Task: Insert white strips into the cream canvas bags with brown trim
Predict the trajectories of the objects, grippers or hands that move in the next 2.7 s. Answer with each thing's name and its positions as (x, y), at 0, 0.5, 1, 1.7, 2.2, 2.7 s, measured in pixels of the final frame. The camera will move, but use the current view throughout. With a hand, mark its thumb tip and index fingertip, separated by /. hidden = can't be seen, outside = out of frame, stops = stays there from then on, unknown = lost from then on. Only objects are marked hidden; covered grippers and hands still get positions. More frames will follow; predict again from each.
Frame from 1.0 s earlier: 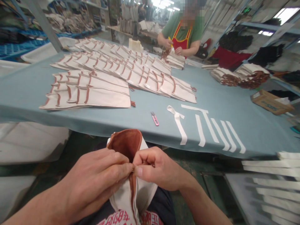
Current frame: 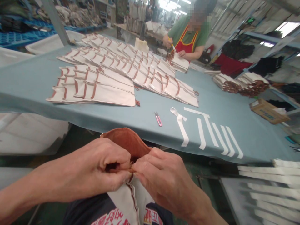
cream canvas bag with brown trim: (129, 184) (123, 188) (129, 182) (140, 182) (134, 178) (132, 178)
left hand: (120, 172)/(108, 181) (128, 168)/(111, 179) (108, 159)/(90, 179) (138, 154)/(138, 167) (137, 158)/(128, 170) (141, 160)/(126, 170)
right hand: (136, 169)/(137, 182) (133, 174)/(134, 183) (145, 168)/(154, 163) (144, 163)/(151, 163) (139, 166)/(147, 162) (140, 162)/(144, 161)

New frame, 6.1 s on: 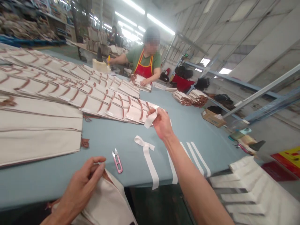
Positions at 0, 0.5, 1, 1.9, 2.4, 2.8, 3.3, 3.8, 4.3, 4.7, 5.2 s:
cream canvas bag with brown trim: (107, 203) hidden hidden hidden hidden hidden hidden outside hidden hidden hidden
white fabric strip: (151, 118) (111, 178) outside hidden outside outside outside outside outside outside outside
right hand: (156, 105)/(154, 110) (112, 160)/(120, 171) outside outside outside outside outside outside outside outside outside

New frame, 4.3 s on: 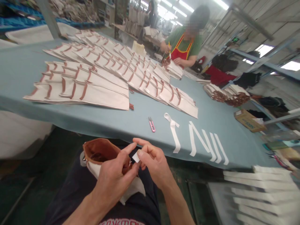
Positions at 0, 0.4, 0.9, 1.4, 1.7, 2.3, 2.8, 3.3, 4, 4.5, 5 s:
cream canvas bag with brown trim: (108, 167) (115, 179) (115, 179) (94, 186) (101, 187) (113, 182) (115, 185) (118, 182) (120, 182) (122, 185) (120, 187)
white fabric strip: (137, 156) (132, 154) (129, 157) (107, 170) (110, 171) (125, 173) (127, 172) (127, 174) (126, 176) (129, 183) (130, 189)
left hand: (134, 160)/(138, 146) (134, 158)/(134, 171) (119, 157)/(120, 171) (100, 176)/(93, 195) (105, 175)/(99, 193) (124, 164)/(106, 185) (124, 163)/(106, 185) (123, 160)/(104, 183) (121, 161)/(107, 182) (117, 176)/(115, 185) (112, 178)/(113, 190)
right hand: (137, 152)/(143, 164) (154, 139)/(140, 145) (128, 152)/(122, 159) (112, 170)/(111, 176) (118, 170)/(116, 177) (123, 172)/(127, 180) (122, 172)/(127, 175) (120, 173)/(129, 174) (113, 174)/(127, 170) (106, 180)/(125, 173) (107, 179)/(126, 177)

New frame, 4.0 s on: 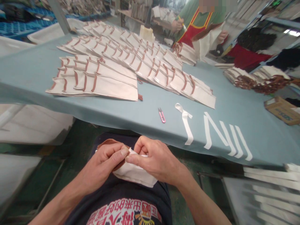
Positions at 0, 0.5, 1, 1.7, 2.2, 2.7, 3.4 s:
cream canvas bag with brown trim: (129, 167) (132, 170) (129, 172) (121, 174) (124, 178) (126, 178) (122, 181)
white fabric strip: (135, 162) (138, 169) (140, 175) (137, 181) (136, 192) (129, 191) (135, 195)
left hand: (130, 148)/(118, 167) (127, 162)/(125, 170) (123, 164)/(124, 174) (123, 164)/(123, 177) (115, 174)/(118, 180) unknown
right hand: (124, 160)/(136, 157) (117, 164)/(135, 160) (117, 163)/(135, 164) (124, 164)/(126, 141) (127, 172)/(141, 177) (124, 174)/(131, 172) (141, 172)/(133, 177)

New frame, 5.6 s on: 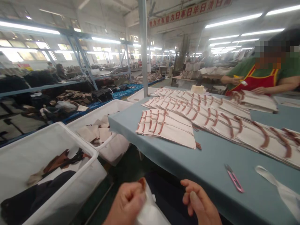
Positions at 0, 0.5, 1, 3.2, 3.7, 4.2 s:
cream canvas bag with brown trim: (178, 136) (178, 136) (176, 132) (181, 128) (186, 151) hidden

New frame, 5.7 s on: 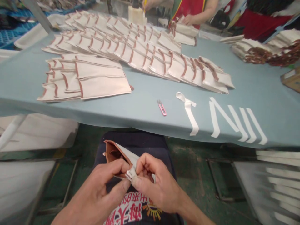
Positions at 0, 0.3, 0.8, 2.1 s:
cream canvas bag with brown trim: (126, 164) (126, 166) (122, 161) (112, 162)
left hand: (129, 177)/(128, 189) (131, 177)/(132, 190) (133, 169)/(127, 182) (116, 163)/(114, 181)
right hand: (131, 186)/(139, 179) (126, 185)/(140, 178) (131, 168)/(137, 174) (120, 169)/(123, 170)

